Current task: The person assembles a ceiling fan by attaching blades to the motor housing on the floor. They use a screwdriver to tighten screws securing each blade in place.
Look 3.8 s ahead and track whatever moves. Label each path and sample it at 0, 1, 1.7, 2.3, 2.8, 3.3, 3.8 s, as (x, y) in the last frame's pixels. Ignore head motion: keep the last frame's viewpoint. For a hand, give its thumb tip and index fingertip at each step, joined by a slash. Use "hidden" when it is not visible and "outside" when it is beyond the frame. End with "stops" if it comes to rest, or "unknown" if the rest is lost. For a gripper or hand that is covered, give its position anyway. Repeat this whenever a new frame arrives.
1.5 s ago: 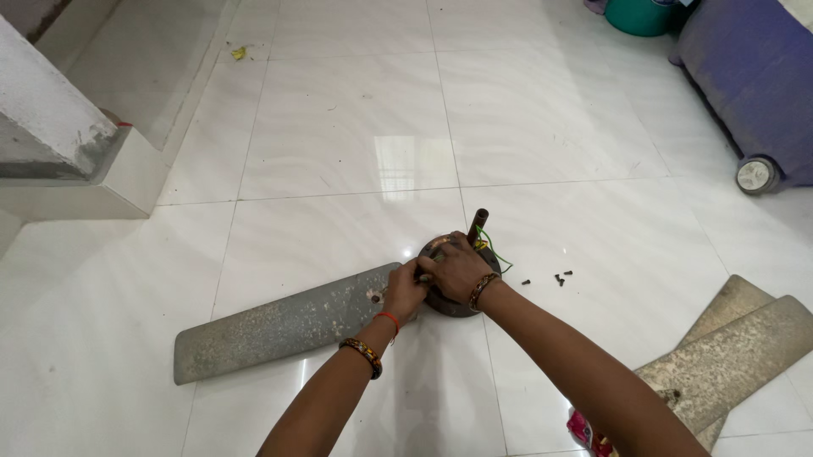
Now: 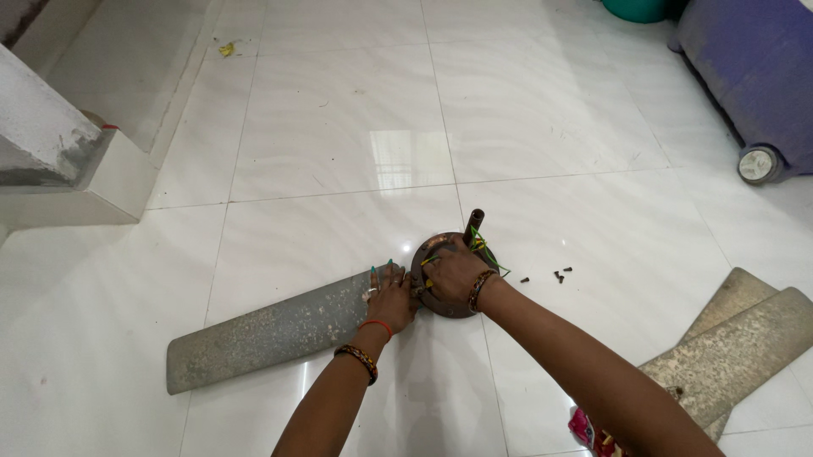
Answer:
left hand: (416, 308)/(407, 274) (413, 287)/(420, 279) (416, 282)/(426, 267) (419, 287)/(423, 265) (420, 280)/(426, 264) (421, 278)/(424, 264) (420, 281)/(420, 270)
right hand: (434, 285)/(438, 276) (432, 277)/(421, 271) (433, 276)/(423, 271) (430, 272)/(414, 260) (432, 274)/(426, 258) (431, 270)/(425, 260) (432, 272)/(424, 268)

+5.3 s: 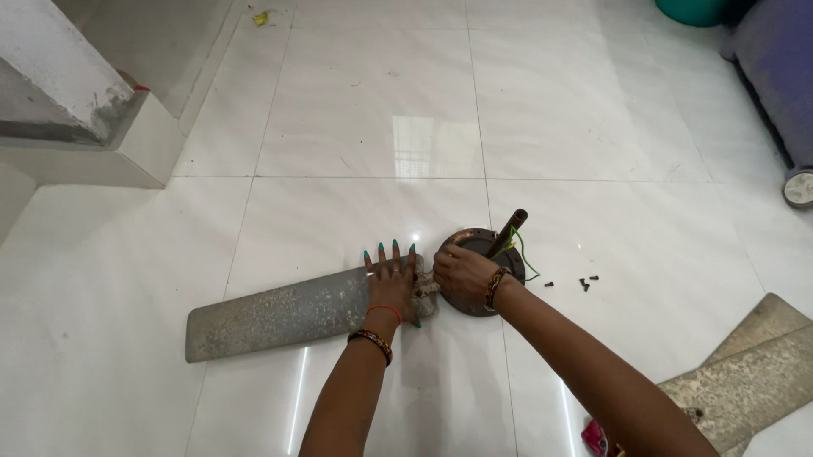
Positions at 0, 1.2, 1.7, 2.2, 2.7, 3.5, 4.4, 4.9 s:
yellow screwdriver: hidden hidden hidden (514, 339) (551, 357) (545, 330) stops
left hand: (416, 328)/(412, 246) (405, 323)/(425, 260) (406, 320)/(425, 257) (429, 301)/(431, 265) (529, 358)/(540, 338) (519, 337)/(528, 329) (635, 402)/(624, 373) (653, 422)/(642, 388)
right hand: (452, 285)/(448, 275) (445, 275)/(455, 271) (437, 282)/(439, 273) (540, 350)/(537, 339) (581, 377)/(568, 357) (578, 343)/(572, 314) (735, 417)/(768, 389) (730, 405)/(733, 419)

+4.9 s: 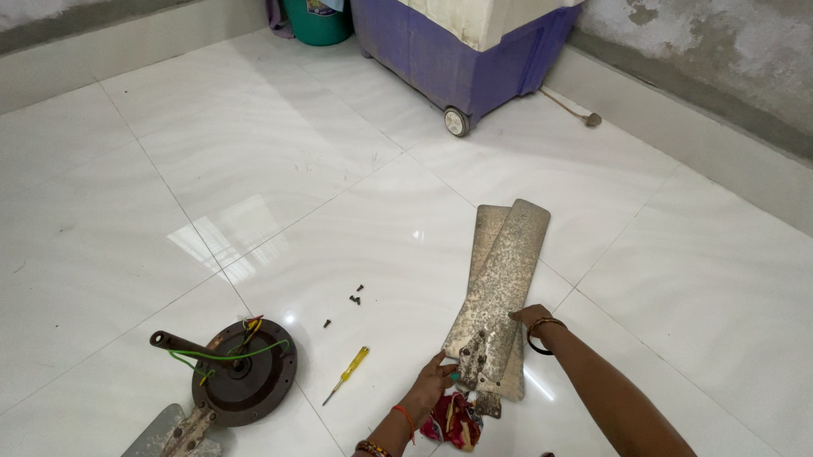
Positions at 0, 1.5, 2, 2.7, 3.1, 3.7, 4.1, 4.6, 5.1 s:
speckled beige fan blade: (500, 286) (499, 284) (500, 282) (449, 319) (414, 321) (419, 358) (412, 368) stops
left hand: (455, 380)/(443, 353) (443, 354)/(447, 355) (446, 348)/(443, 353) (337, 360)/(344, 358) (283, 368)/(287, 376) (298, 404)/(292, 390) (303, 423)/(277, 398) (322, 416)/(313, 368) (321, 399)/(322, 362)
right hand: (501, 314)/(513, 317) (506, 342)/(466, 315) (497, 334)/(463, 298) (432, 387)/(381, 337) (390, 388)/(326, 351) (373, 420)/(336, 356) (373, 426)/(336, 361) stops

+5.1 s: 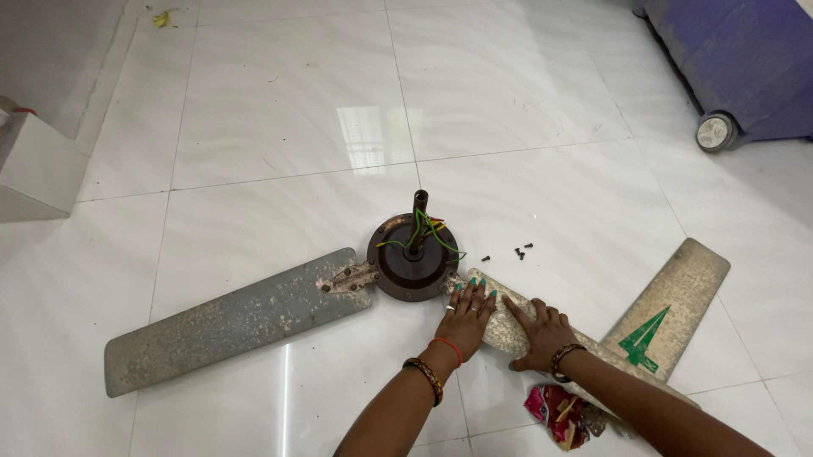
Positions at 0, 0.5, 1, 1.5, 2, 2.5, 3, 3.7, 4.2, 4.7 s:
right hand: (512, 370)/(506, 298) (512, 368)/(507, 296) (511, 367)/(504, 295) (510, 367)/(504, 294) (509, 367)/(503, 295) (510, 367)/(505, 295) (510, 367)/(502, 294) (507, 371)/(504, 298) (490, 291)/(492, 259) (494, 291)/(477, 257)

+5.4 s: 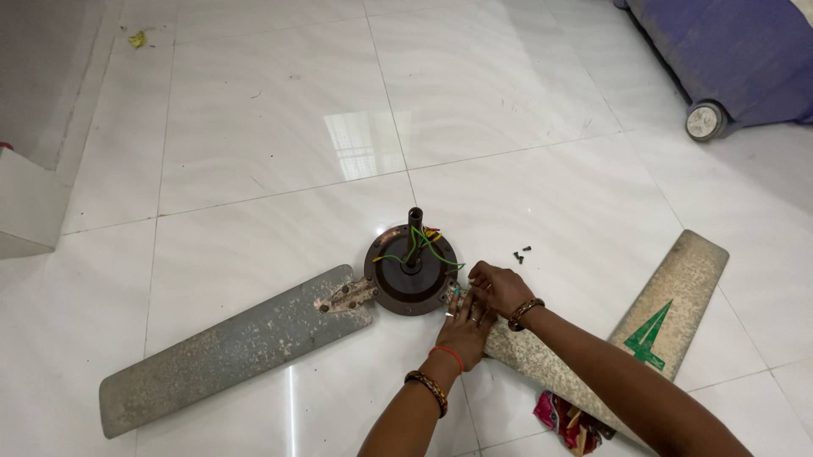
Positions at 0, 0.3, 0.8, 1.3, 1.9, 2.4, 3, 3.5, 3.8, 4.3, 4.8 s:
small dark screw: (471, 279) (453, 281) hidden hidden hidden hidden hidden hidden hidden hidden hidden
left hand: (476, 342)/(496, 307) (478, 344)/(494, 307) (487, 356)/(494, 310) stops
right hand: (478, 289)/(476, 280) (470, 288)/(455, 279) (461, 290)/(448, 283) (458, 291)/(455, 283) (462, 292)/(456, 279) (461, 289)/(452, 273) stops

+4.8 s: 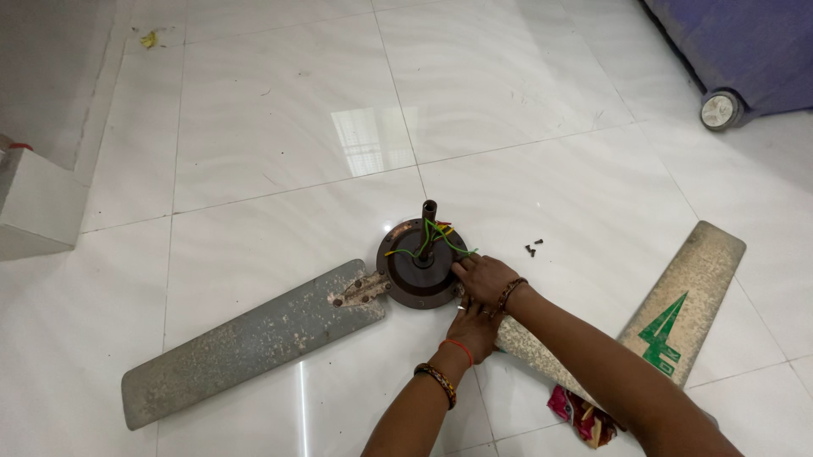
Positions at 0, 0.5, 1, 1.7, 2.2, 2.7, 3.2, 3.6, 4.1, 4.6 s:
left hand: (493, 344)/(503, 304) (491, 343)/(502, 305) (495, 346)/(508, 300) (493, 347)/(507, 300) (488, 340)/(507, 300) (483, 335)/(505, 303) (485, 338)/(497, 311) (486, 342)/(496, 318) (483, 339)/(489, 328) (486, 341)/(490, 325)
right hand: (466, 284)/(461, 269) (469, 285)/(469, 268) (493, 261)/(502, 264) (506, 274)/(494, 267) (549, 278)/(533, 256) (498, 289)/(503, 281) (464, 298)/(465, 284) (460, 296)/(460, 288) stops

